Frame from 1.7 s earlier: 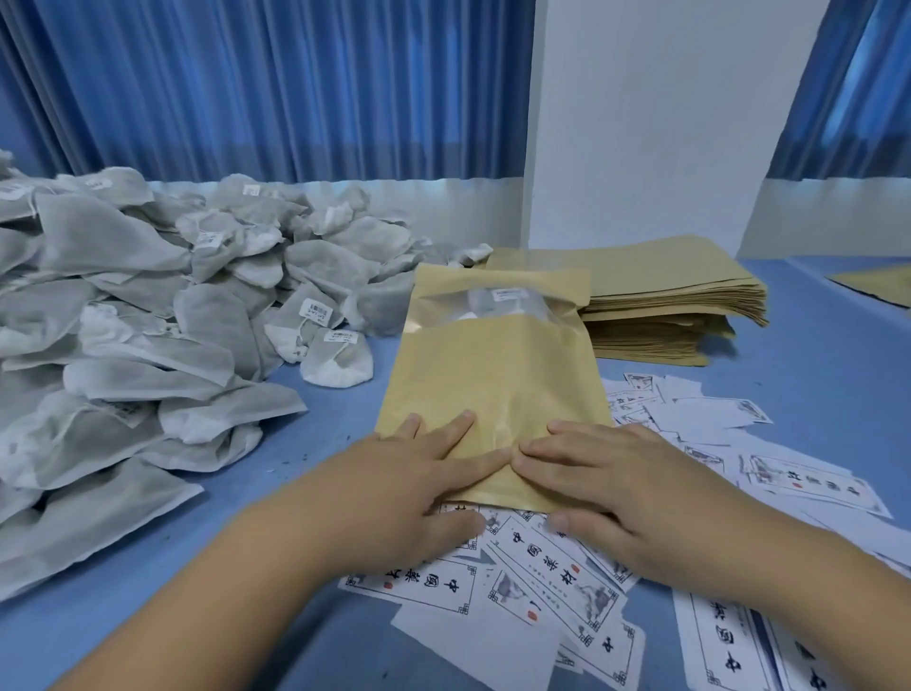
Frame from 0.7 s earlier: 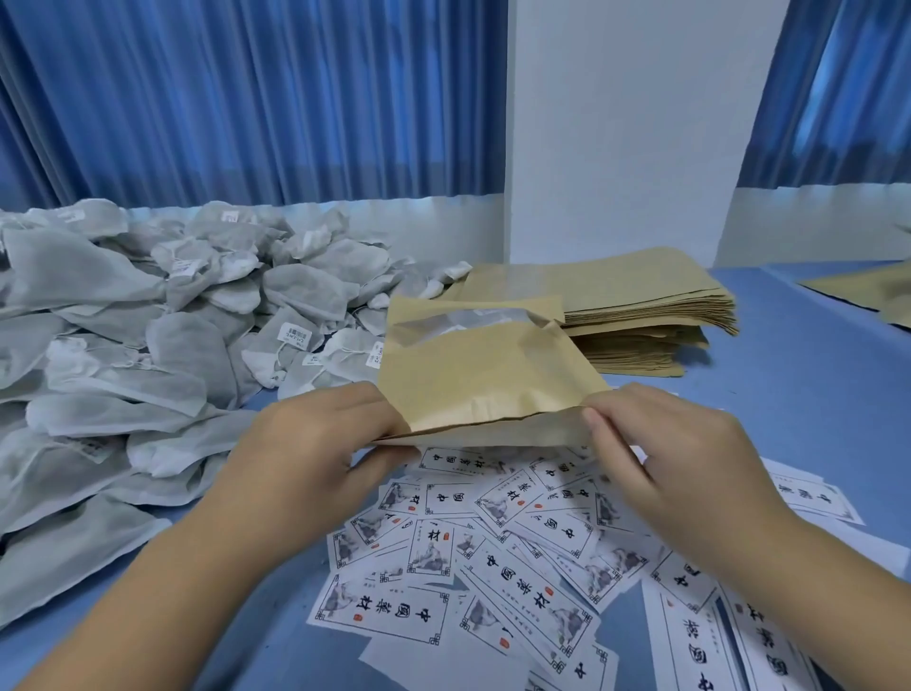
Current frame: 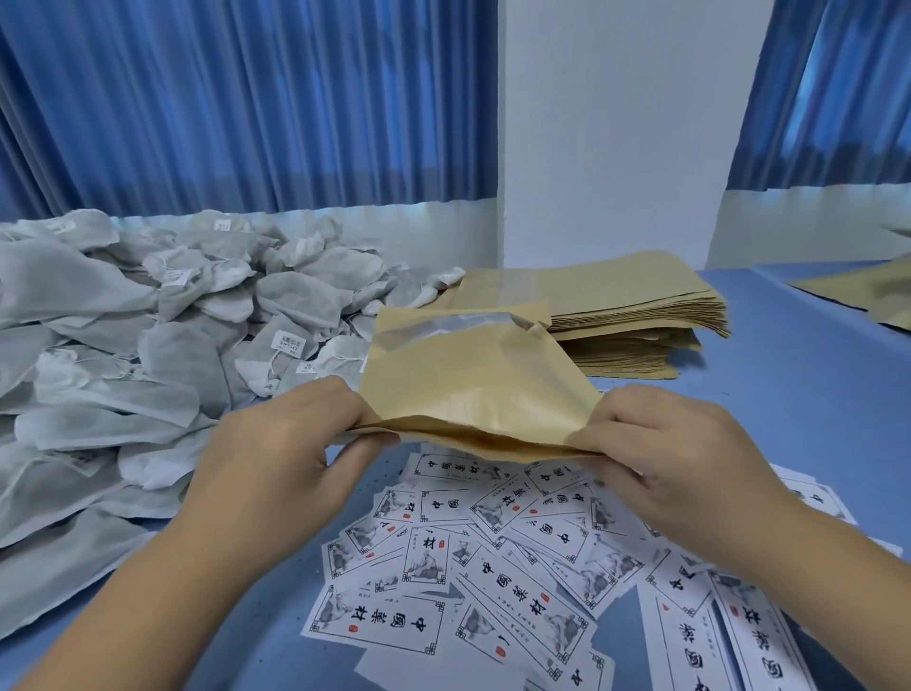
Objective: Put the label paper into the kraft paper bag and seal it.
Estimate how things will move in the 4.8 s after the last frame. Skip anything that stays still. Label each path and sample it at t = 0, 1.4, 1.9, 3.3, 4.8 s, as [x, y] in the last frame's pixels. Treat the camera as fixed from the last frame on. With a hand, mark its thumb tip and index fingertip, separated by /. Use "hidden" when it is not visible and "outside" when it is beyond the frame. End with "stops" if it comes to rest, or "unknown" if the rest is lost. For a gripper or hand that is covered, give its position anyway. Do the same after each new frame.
kraft paper bag with window: [473, 378] [476, 385] [475, 389] [491, 379] outside
left hand: [393, 433]/[388, 443] [411, 476]/[418, 476] [467, 467]/[439, 489] [481, 445]/[498, 438] outside
right hand: [587, 451]/[577, 443] [577, 439]/[565, 439] [549, 451]/[542, 465] [530, 452]/[496, 405] outside

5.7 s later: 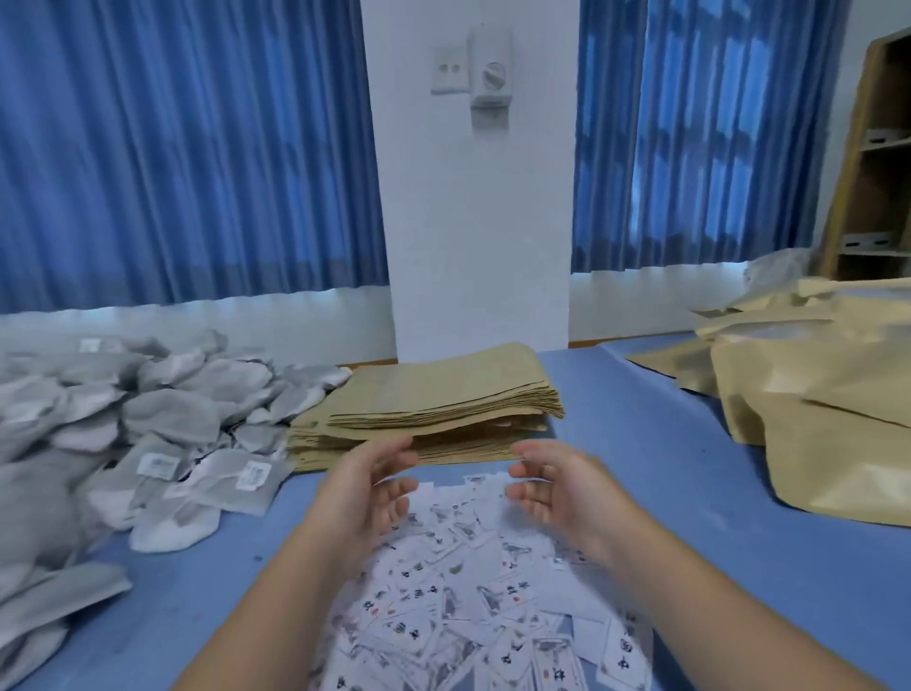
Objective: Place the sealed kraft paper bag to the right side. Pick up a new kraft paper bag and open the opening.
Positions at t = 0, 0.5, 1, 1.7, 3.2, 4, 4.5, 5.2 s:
kraft paper bag with window: [434, 382] [422, 382] [435, 390] [429, 412] [395, 414] [403, 426] [450, 448] [445, 439]
left hand: [407, 442]/[417, 445] [341, 495]/[351, 491] [344, 495]/[361, 481] [417, 466]/[413, 427] [358, 458]/[357, 455] [359, 473]/[370, 449] [356, 479]/[355, 466] [373, 477]/[379, 450]
right hand: [522, 455]/[508, 451] [415, 424]/[403, 383] [456, 417]/[444, 418] [389, 382]/[390, 356] [381, 450]/[364, 450] [364, 455]/[336, 451] [332, 495]/[315, 450] [368, 460]/[374, 475]

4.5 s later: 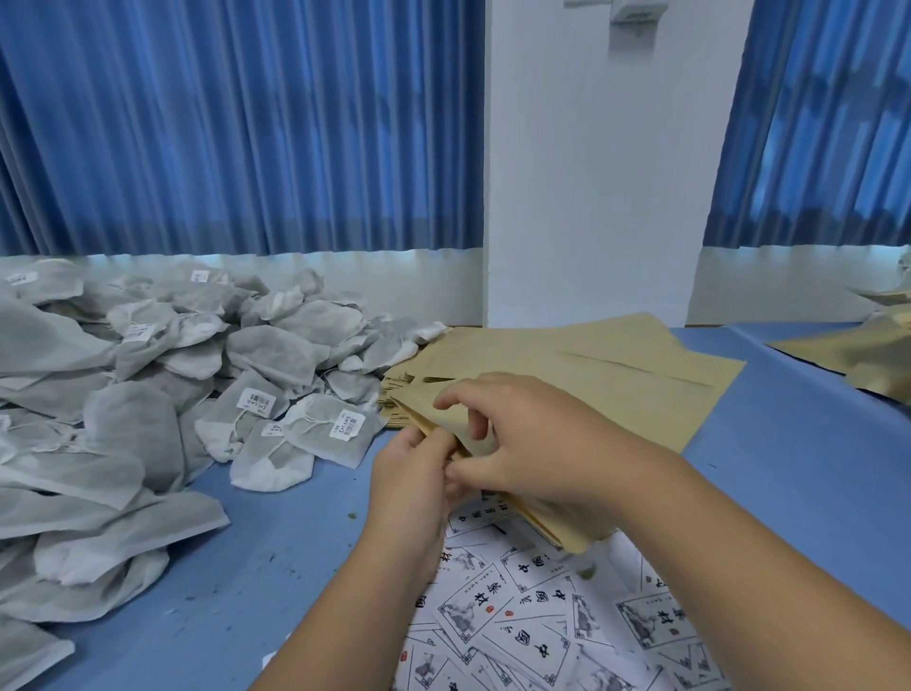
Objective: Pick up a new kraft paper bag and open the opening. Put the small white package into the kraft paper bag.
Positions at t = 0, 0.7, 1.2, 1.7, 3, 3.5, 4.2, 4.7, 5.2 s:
kraft paper bag with window: [576, 425] [571, 413] [562, 412] [556, 412] [574, 402] [577, 419] [565, 420] [494, 398] [482, 394]
pair of small white packages: [303, 442] [303, 442] [303, 442] [303, 442] [354, 386] [462, 463] [494, 455] hidden hidden
left hand: [462, 446]/[461, 430] [483, 447]/[492, 416] [454, 457]/[466, 456] [447, 400]/[454, 424] [373, 410]/[361, 374] [428, 458]/[427, 428] [469, 436]/[465, 440] [458, 427]/[453, 449] [472, 439]/[495, 438]
right hand: [444, 462]/[424, 406] [485, 427]/[492, 445] [477, 406]/[492, 421] [503, 378]/[494, 390] [511, 385]/[498, 401] [511, 388]/[487, 403] [483, 389]/[453, 395] [456, 372]/[425, 378] [440, 361]/[431, 373]

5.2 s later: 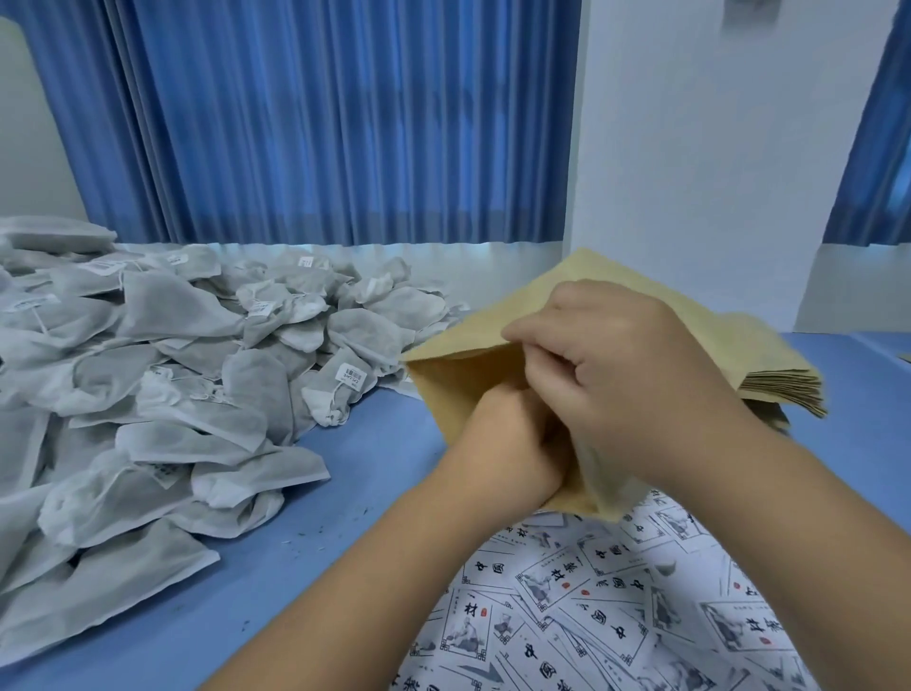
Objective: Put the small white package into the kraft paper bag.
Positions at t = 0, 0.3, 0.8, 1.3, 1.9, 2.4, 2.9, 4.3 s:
kraft paper bag with window: [576, 378] [578, 416] [577, 408] [575, 409] [602, 404] [594, 391] [599, 386] [578, 390]
small white package: [188, 445] [188, 445] [185, 445] [212, 428] [531, 440] [517, 402] [569, 415] hidden
small white package: [259, 474] [259, 474] [259, 474] [259, 474] [259, 474] [259, 474] [259, 474] [589, 437]
small white package with barcode tag: [199, 407] [199, 407] [199, 407] [263, 401] [349, 415] stops
left hand: [559, 423]/[581, 425] [525, 425]/[551, 409] [289, 444]/[298, 393] [243, 410]/[258, 369] [509, 466]/[518, 403] [557, 480]/[569, 461] [573, 461]/[598, 407] [558, 465]/[582, 437]
right hand: [538, 343]/[527, 355] [548, 367]/[542, 364] [536, 392]/[531, 392] [532, 395]/[526, 399] [554, 364]/[546, 368] [564, 347]/[559, 359] [569, 358]/[565, 364] [562, 349]/[554, 354]

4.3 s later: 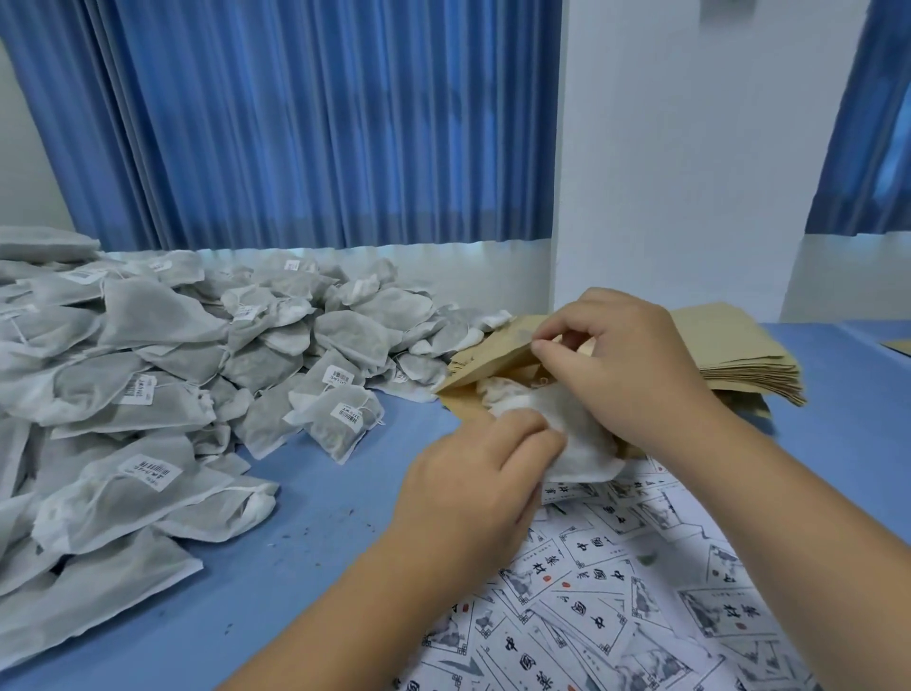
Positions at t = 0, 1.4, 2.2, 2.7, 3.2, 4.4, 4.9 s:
kraft paper bag with window: [555, 385] [556, 371] [553, 365] [540, 367] [500, 384] [559, 369] [531, 381]
small white package: [555, 430] [584, 408] [585, 388] [576, 401] hidden [506, 387] [506, 387]
left hand: [536, 460]/[558, 431] [552, 426]/[579, 397] [577, 414]/[577, 400] [563, 409]/[575, 392] [516, 407]/[505, 422] [530, 420]/[520, 432] [488, 424]/[495, 421]
right hand: [538, 344]/[531, 350] [551, 318]/[541, 330] [583, 314]/[549, 311] [577, 310]/[552, 311] [538, 319]/[509, 312] [597, 319]/[565, 311] [557, 324]/[531, 329]

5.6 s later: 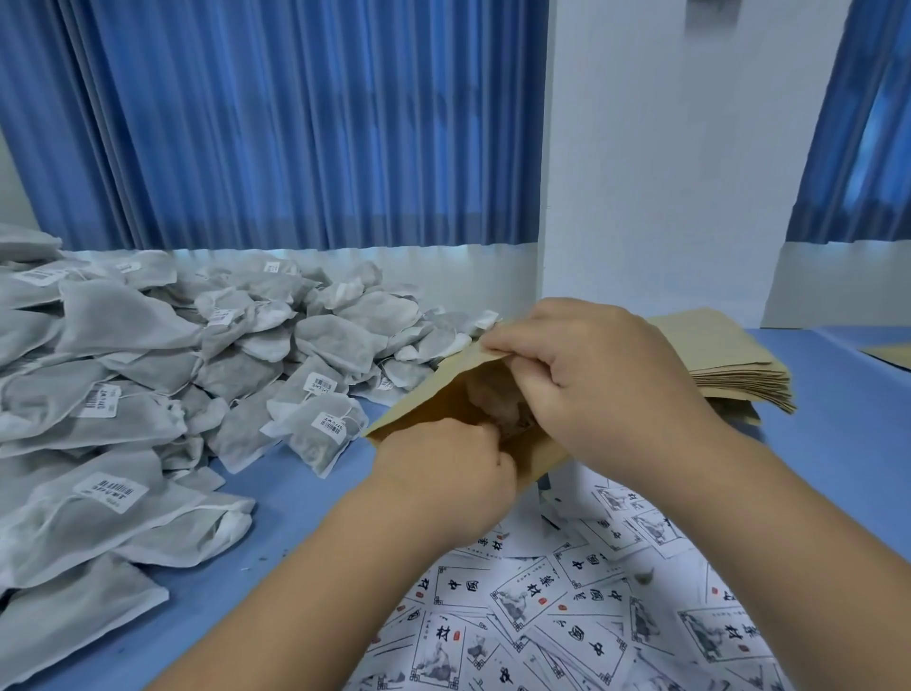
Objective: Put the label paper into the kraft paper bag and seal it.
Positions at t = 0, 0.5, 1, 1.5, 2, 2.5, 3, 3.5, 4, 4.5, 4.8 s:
kraft paper bag with window: [484, 406] [503, 399] [499, 396] [507, 425] [497, 494] [511, 497] [513, 506] [526, 476] [527, 469] [523, 464] [532, 469]
left hand: [496, 437]/[483, 459] [524, 443]/[504, 456] [499, 432]/[519, 418] [390, 416]/[455, 338] [531, 596]/[502, 476] [454, 590]/[561, 523] [523, 672]/[537, 552] [448, 581]/[468, 568] [448, 554]/[453, 545] [416, 532]/[407, 523] [432, 554]/[439, 538]
right hand: [516, 350]/[482, 353] [538, 328]/[495, 323] [521, 368]/[508, 373] [514, 366]/[503, 366] [571, 599]/[552, 578] [613, 670]/[570, 586] [610, 686]/[598, 671] [647, 574]/[635, 582] [677, 560]/[659, 552] [691, 544]/[677, 526] [695, 545]/[683, 537]

